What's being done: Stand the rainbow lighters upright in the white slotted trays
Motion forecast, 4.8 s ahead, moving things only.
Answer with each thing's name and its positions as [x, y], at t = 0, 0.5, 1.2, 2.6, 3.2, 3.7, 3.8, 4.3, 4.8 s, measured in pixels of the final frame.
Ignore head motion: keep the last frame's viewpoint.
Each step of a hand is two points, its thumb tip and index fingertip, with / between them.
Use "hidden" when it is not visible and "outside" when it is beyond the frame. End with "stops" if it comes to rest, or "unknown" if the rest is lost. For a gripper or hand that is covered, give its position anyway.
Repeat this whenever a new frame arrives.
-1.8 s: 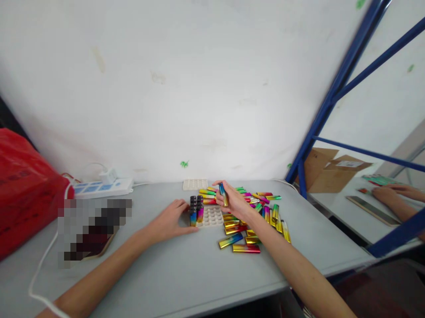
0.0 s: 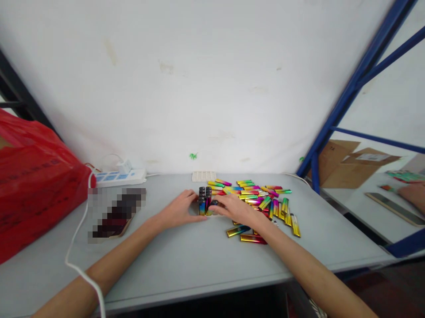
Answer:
blue and gold lighter: [214, 205] [209, 206] [205, 208] [208, 198] [208, 200] [203, 203] stops
green and gold lighter: [244, 182] [244, 182] [241, 183] [235, 184] [233, 188] [223, 190] [222, 193] [214, 191] [215, 192]
left hand: [207, 219]/[201, 204] [208, 220]/[200, 206] [204, 220]/[199, 205] [210, 210]/[203, 197] [210, 209]/[202, 198] [205, 215]/[199, 200] stops
right hand: [208, 208]/[213, 211] [206, 209]/[215, 208] [243, 186]/[241, 182] [233, 175]/[230, 184] [224, 183]/[231, 196] [219, 186]/[223, 195] [218, 187]/[224, 196] [212, 195]/[217, 196] [229, 184]/[226, 183]

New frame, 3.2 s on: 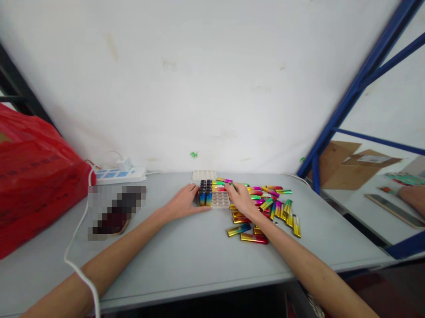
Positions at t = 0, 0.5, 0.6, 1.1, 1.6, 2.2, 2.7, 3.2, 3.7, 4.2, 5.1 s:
green and gold lighter: [234, 187] [224, 189] [223, 193] [215, 190] stops
magenta and gold lighter: [224, 180] [224, 180] [224, 180] [224, 180] [224, 180] [229, 181] [235, 176] [237, 180] [236, 184] [221, 196] [214, 194]
right hand: [225, 183]/[232, 195] [221, 185]/[224, 194] [219, 186]/[224, 195] [212, 194]/[217, 195] [229, 184]/[226, 183] [231, 183]/[230, 182] [236, 170]/[234, 174] [227, 175]/[233, 187] [227, 179]/[234, 190] [216, 190]/[222, 198] [226, 189]/[222, 187]

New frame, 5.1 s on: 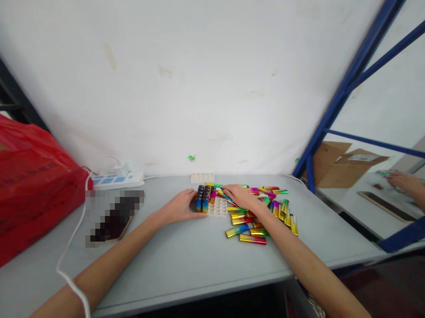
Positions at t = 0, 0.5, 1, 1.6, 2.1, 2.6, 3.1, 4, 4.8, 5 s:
magenta and gold lighter: [212, 196] [210, 194] [205, 191] [209, 188] stops
green and gold lighter: [214, 185] [212, 185] [225, 186] [230, 185] [227, 179] [229, 180] [231, 185] [212, 194] stops
right hand: [224, 191]/[220, 189] [212, 188]/[215, 186] [224, 191]/[224, 187] [223, 186]/[227, 186] [224, 179]/[227, 180] [223, 176]/[226, 187] [222, 181]/[229, 192] [209, 192]/[216, 199] [207, 198]/[212, 198] [208, 198]/[211, 197]

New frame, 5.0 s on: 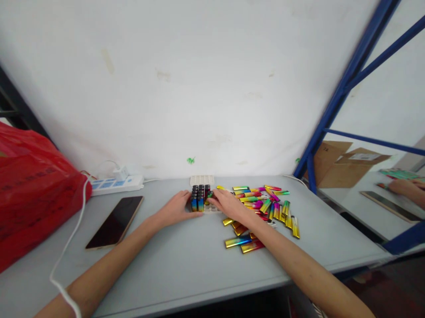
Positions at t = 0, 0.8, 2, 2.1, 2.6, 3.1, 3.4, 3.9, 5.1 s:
green and gold lighter: hidden [239, 190] [227, 184] [228, 187] [228, 189] [219, 189] [211, 196] [209, 202] [207, 200]
right hand: [208, 200]/[212, 200] [241, 188]/[238, 187] [224, 178]/[222, 186] [225, 177]/[225, 192] [225, 177]/[227, 195] [214, 190]/[215, 192] [211, 194]/[212, 194] [207, 204]/[207, 201] [227, 188]/[223, 182]

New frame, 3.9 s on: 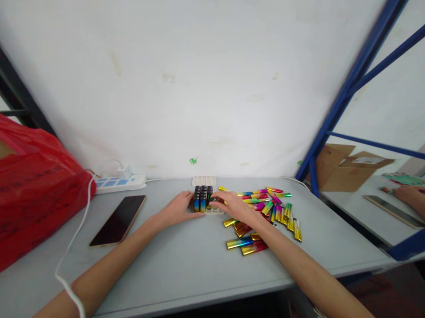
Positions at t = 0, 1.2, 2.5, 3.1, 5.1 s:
silver and gold lighter: [224, 190] [227, 187] [229, 188] [220, 200] [210, 205]
right hand: [209, 205]/[209, 201] [229, 189]/[225, 183] [229, 178]/[222, 192] [209, 201]/[214, 204] [229, 180]/[227, 181]

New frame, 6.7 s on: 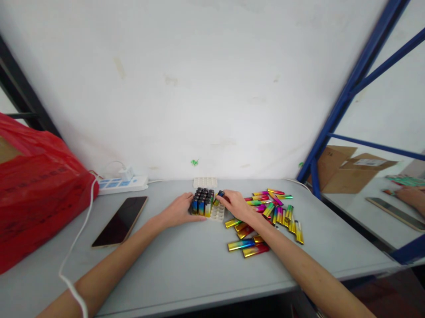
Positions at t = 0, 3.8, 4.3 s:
red and gold lighter: hidden [229, 191] [220, 201]
right hand: [216, 196]/[222, 203] [222, 188]/[226, 197] [215, 202]/[219, 202]

